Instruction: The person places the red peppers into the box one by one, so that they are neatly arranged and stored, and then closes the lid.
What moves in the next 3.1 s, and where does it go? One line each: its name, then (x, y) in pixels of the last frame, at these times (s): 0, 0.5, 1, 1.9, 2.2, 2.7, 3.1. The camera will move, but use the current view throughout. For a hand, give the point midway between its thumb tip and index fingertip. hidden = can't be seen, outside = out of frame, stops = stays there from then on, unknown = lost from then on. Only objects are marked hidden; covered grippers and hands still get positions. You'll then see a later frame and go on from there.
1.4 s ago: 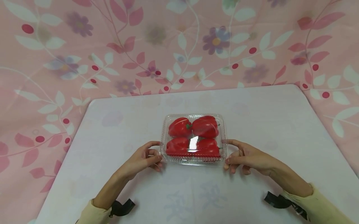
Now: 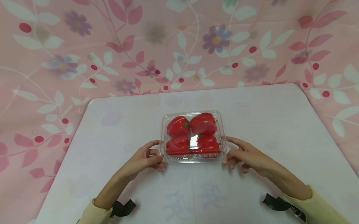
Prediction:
right hand: (224, 146) (226, 144) (228, 152) (228, 156) stops

